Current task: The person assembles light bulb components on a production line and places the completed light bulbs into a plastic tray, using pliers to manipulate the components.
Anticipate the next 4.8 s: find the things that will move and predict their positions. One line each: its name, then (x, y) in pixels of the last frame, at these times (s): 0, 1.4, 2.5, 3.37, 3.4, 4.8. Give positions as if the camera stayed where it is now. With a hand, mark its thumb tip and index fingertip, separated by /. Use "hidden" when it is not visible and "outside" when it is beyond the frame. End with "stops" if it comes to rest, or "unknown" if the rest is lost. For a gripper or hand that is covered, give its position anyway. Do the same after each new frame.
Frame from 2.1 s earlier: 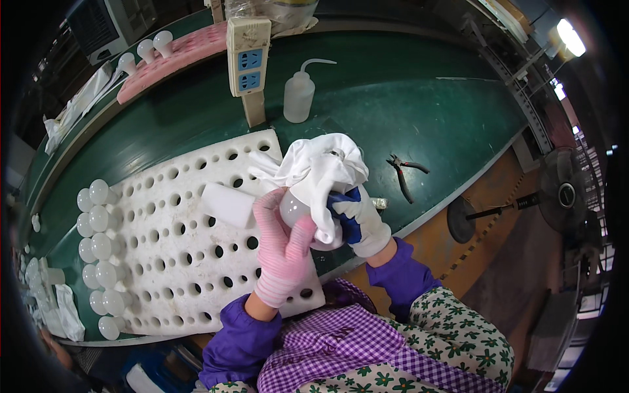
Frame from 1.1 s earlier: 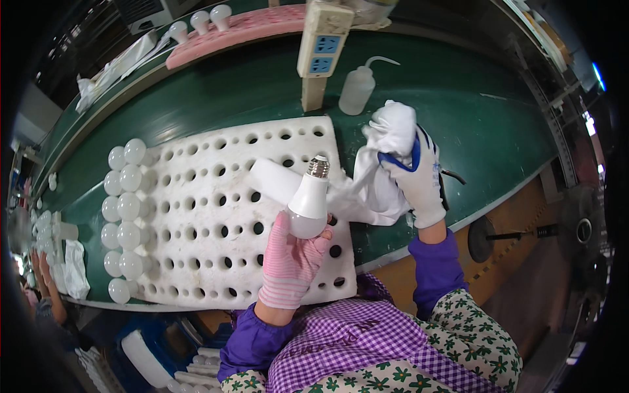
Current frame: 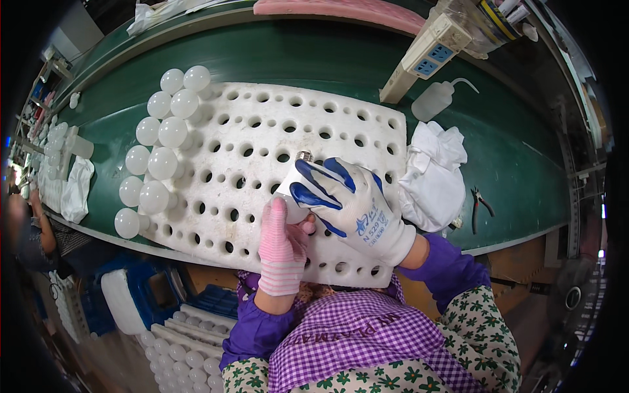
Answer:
white sponge block: (371, 150) (371, 150) (371, 150) hidden hidden (321, 186)
white light bulb: (294, 192) (309, 35) stops
white light bulb: (154, 196) (152, 198) (265, 217) (298, 213) (298, 213) (300, 218)
left hand: (275, 197)/(290, 192) (185, 163)/(162, 151) (247, 232)/(240, 195) (302, 232)/(279, 199) stops
right hand: (326, 204)/(301, 188) (342, 155)/(336, 126) (301, 212)/(285, 185) (326, 208)/(310, 177) (329, 206)/(312, 176) (329, 213)/(305, 191)

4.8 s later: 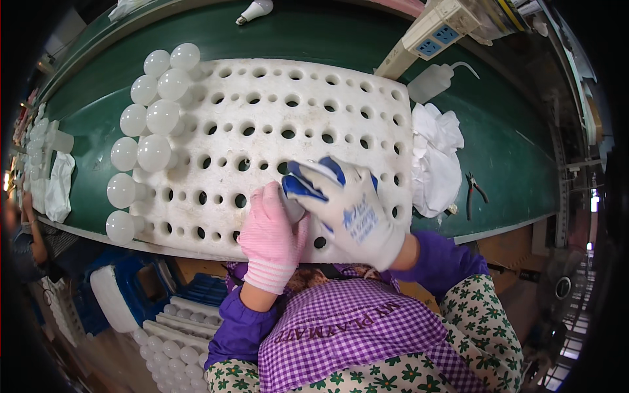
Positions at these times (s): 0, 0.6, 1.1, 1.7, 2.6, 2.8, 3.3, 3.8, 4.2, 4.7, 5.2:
white sponge block: (316, 169) (319, 169) (321, 170) (325, 163) (331, 154) (328, 180) (328, 178) (327, 176) (327, 174) (321, 146) (316, 153)
white light bulb: (293, 203) (296, 194) (301, 205) (304, 202) (302, 195) (303, 199) (303, 202) (297, 195) (300, 204) (291, 194) (281, 190)
left hand: (300, 216)/(273, 182) (304, 214)/(275, 182) (306, 216)/(280, 183) (309, 214)/(284, 181) (309, 212)/(280, 180) (309, 213)/(280, 181) (308, 212)/(281, 180) (305, 213)/(277, 181) (306, 214)/(278, 181) (304, 210)/(270, 178) (291, 203)/(263, 169)
right hand: (324, 197)/(298, 174) (323, 196)/(301, 163) (323, 212)/(300, 179) (328, 208)/(304, 178) (331, 200)/(307, 172) (328, 212)/(303, 187) (328, 204)/(304, 177) (330, 200)/(305, 170) (327, 212)/(303, 183) (325, 187)/(301, 163) (310, 197)/(289, 169)

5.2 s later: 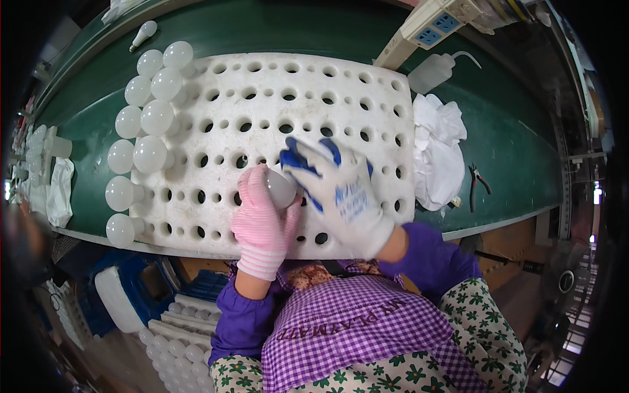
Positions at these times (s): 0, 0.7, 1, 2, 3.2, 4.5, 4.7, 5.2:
white sponge block: (314, 149) (317, 162) hidden hidden hidden hidden hidden hidden
white light bulb: (281, 187) (279, 188) (279, 190) (281, 179) (277, 185) (280, 186) (278, 194) (94, 101)
left hand: (292, 199)/(262, 166) (295, 200)/(263, 167) (296, 200)/(265, 165) (295, 194)/(257, 164) (255, 183)/(268, 179) (275, 210)/(264, 175) (293, 213)/(251, 178) (170, 158)/(142, 132)
right hand: (311, 193)/(288, 165) (312, 195)/(290, 172) (316, 186)/(293, 162) (314, 181)/(294, 151) (308, 170)/(286, 143) (339, 144)/(331, 112) (325, 148)/(319, 117) (298, 135)/(290, 89)

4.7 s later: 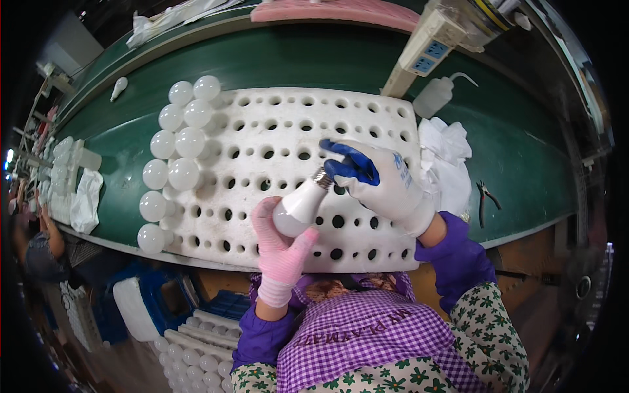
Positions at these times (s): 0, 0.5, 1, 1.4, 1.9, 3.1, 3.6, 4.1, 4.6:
white light bulb: (301, 204) (142, 118) stops
white light bulb: (184, 174) (189, 169) (263, 212) (271, 227) (266, 222) (252, 229) (256, 224) (264, 208) (207, 70)
white light bulb: (152, 238) (152, 238) (152, 238) (152, 238) (152, 238) (152, 238) (152, 238) (152, 238) (173, 240)
left hand: (314, 229)/(277, 198) (204, 177)/(179, 151) (288, 230)/(241, 194) (250, 231)/(280, 209) (293, 239)/(258, 200) (231, 207)/(255, 199) (297, 229)/(256, 202) (243, 211)/(269, 204) (192, 247)/(154, 233)
right hand: (342, 171)/(336, 144) (318, 160)/(311, 120) (293, 182)/(275, 182) (298, 237)/(277, 194) (295, 193)/(283, 189) (281, 219)/(280, 203) (291, 188)/(284, 188) (306, 185)/(290, 156) (271, 202)/(256, 186)

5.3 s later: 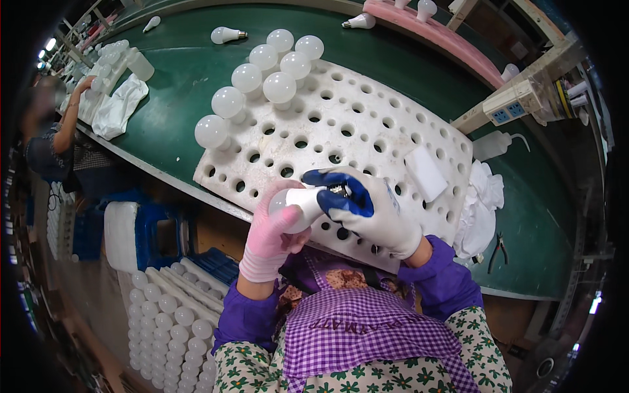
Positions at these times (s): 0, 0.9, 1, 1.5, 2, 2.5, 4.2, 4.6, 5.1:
white light bulb: (300, 206) (318, 205) (319, 203) (311, 206) (315, 209) (324, 207) (405, 34) stops
white light bulb: (212, 132) (212, 132) (212, 132) (212, 132) (212, 132) (212, 132) (294, 179) (312, 190) (328, 194)
left hand: (296, 210)/(302, 188) (286, 180)/(308, 182) (287, 183)/(307, 179) (304, 227)/(298, 182) (326, 216)/(308, 192) (289, 190)/(319, 194) (311, 208)/(261, 159) (323, 210)/(296, 170) (299, 206)/(314, 181)
right hand: (324, 200)/(317, 174) (329, 235)/(335, 193) (330, 229)/(337, 188) (340, 236)/(335, 193) (349, 202)/(334, 181) (356, 195)/(340, 176) (345, 162)/(321, 158) (339, 187)/(331, 175) (339, 211)/(333, 174)

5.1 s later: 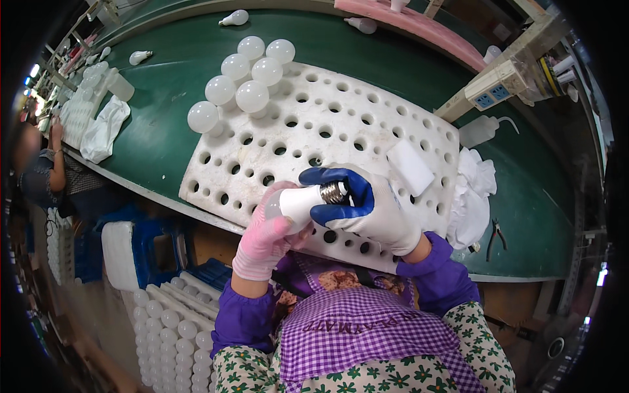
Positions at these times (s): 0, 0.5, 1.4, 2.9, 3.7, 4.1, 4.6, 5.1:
white light bulb: (303, 202) (305, 200) (303, 198) (312, 19) stops
white light bulb: (203, 117) (203, 117) (203, 117) (300, 198) (303, 193) (302, 206) (306, 194) (304, 194)
left hand: (280, 215)/(296, 187) (321, 228)/(286, 182) (325, 218)/(298, 180) (295, 213)/(297, 186) (316, 216)/(292, 174) (275, 183)/(289, 179) (314, 200)/(304, 175) (305, 204)/(309, 178)
right hand: (320, 216)/(311, 180) (344, 172)/(322, 174) (334, 187)/(324, 168) (320, 216)/(307, 177) (323, 187)/(317, 170) (317, 222)/(317, 185) (334, 188)/(326, 172) (334, 179)/(321, 165)

